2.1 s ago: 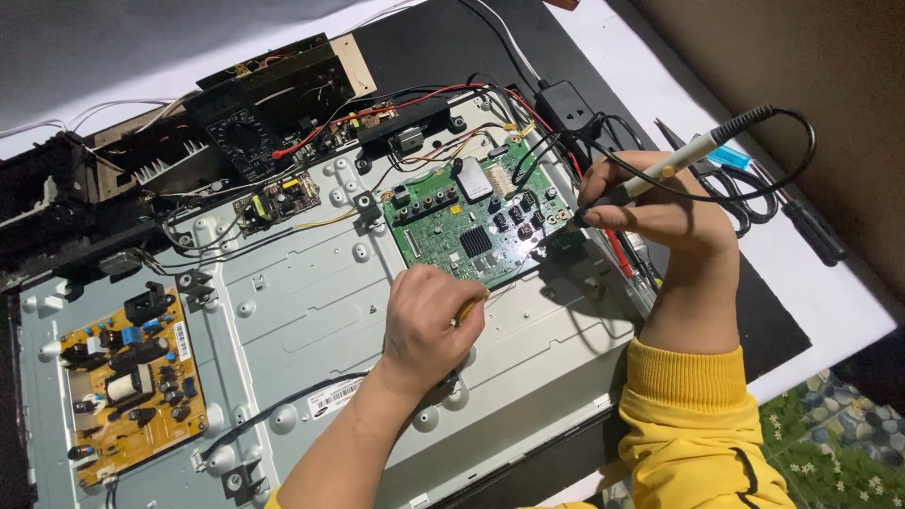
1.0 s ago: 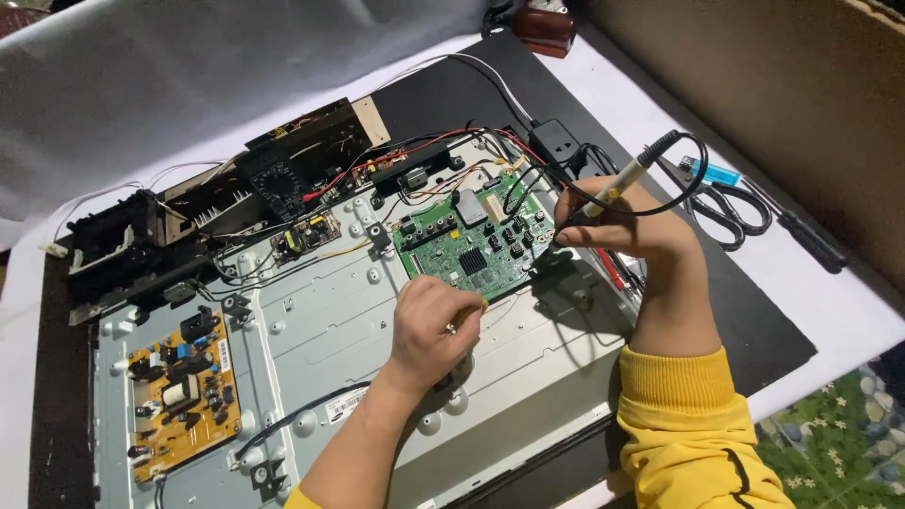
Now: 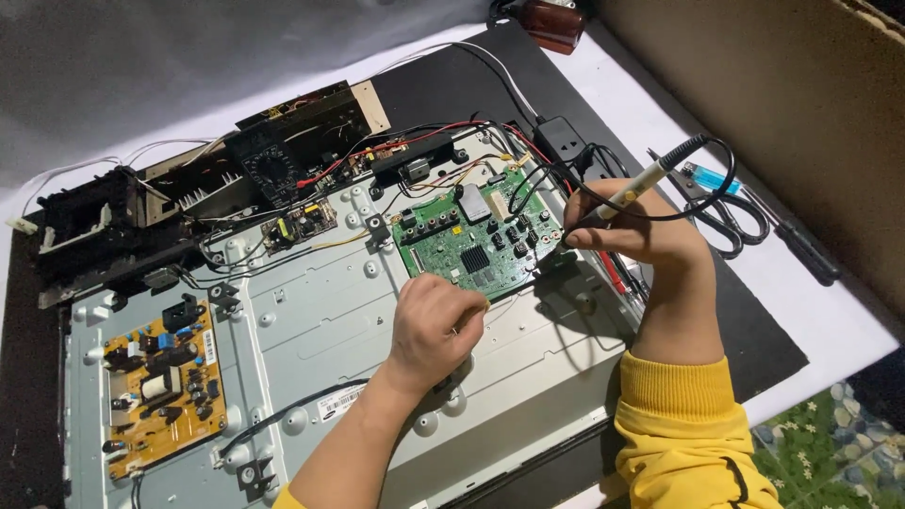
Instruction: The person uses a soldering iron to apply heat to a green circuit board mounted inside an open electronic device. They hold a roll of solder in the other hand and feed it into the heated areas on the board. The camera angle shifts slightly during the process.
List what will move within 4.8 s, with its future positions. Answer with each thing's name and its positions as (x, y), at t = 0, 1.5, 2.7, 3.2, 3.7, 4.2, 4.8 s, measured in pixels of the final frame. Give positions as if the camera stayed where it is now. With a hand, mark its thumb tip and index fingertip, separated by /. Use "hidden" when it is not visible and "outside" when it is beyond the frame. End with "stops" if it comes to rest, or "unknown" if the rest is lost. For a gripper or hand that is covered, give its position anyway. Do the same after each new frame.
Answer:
white and black soldering iron: (626, 192) (631, 189) (639, 187) (650, 180) (615, 186) (610, 186) (606, 189)
small yellow roll of solder wire: (462, 321) (461, 292) (465, 289) (446, 284) stops
left hand: (477, 305)/(483, 307) (473, 281)/(478, 280) (476, 280)/(483, 277) (454, 272)/(462, 270) (458, 272)/(462, 266) (459, 273)/(464, 267) (450, 271)/(459, 270)
right hand: (555, 240)/(555, 233) (561, 227)/(565, 218) (567, 227)/(570, 216) (565, 211)/(569, 193) (544, 217)/(550, 208) (541, 216)/(547, 208) (537, 223)/(541, 211)

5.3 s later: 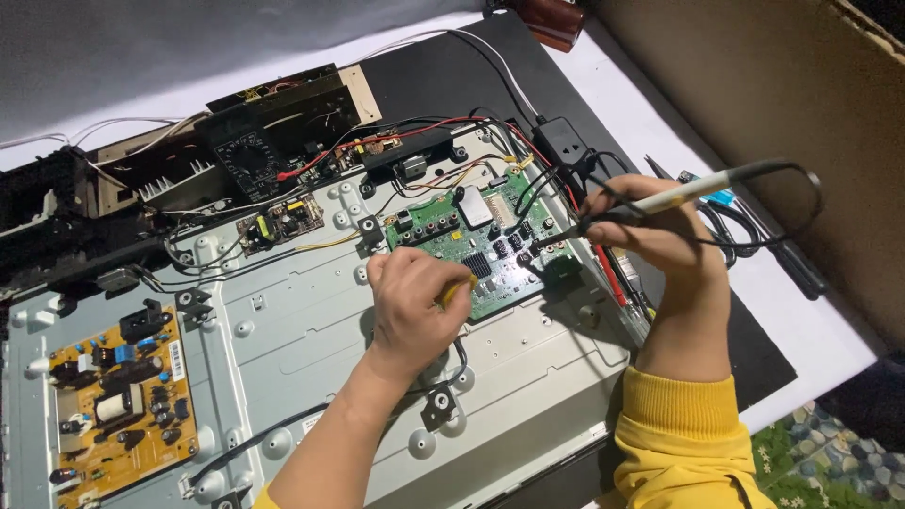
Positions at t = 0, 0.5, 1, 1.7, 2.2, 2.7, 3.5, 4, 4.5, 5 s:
white and black soldering iron: (662, 201) (666, 203) (652, 205) (660, 198) (655, 201) (653, 202) (658, 202) (658, 201) (680, 172) (650, 187)
small yellow roll of solder wire: (451, 293) (461, 295) (468, 296) (476, 317) (500, 297) (502, 297) (507, 299) (505, 298) (464, 276) (485, 265)
left hand: (459, 280)/(470, 279) (474, 279)/(482, 278) (481, 278)/(489, 280) (491, 294)/(501, 300) (504, 305)/(508, 313) (507, 305)/(510, 314) (508, 307)/(513, 316) (506, 308)/(511, 316) (479, 266)/(489, 268) (499, 252)/(506, 255)
right hand: (576, 226)/(578, 212) (588, 233)/(588, 221) (566, 232)/(569, 218) (582, 230)/(583, 222) (579, 231)/(581, 224) (576, 233)/(578, 226) (580, 235)/(582, 225) (579, 237)/(580, 226) (604, 200)/(611, 192) (586, 209)/(588, 195)

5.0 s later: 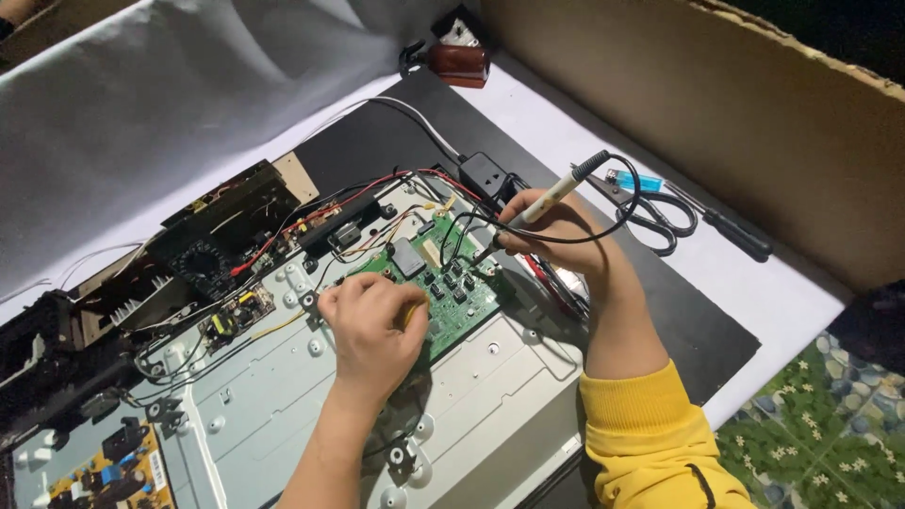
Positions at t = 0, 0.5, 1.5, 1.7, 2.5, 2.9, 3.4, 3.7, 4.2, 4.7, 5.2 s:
small yellow roll of solder wire: (407, 314) (429, 336) (438, 334) (439, 332) stops
left hand: (419, 299)/(425, 300) (436, 312)/(447, 315) (439, 310)/(448, 311) (439, 307)/(448, 306) (433, 307)/(444, 305) (436, 309)/(446, 308) stops

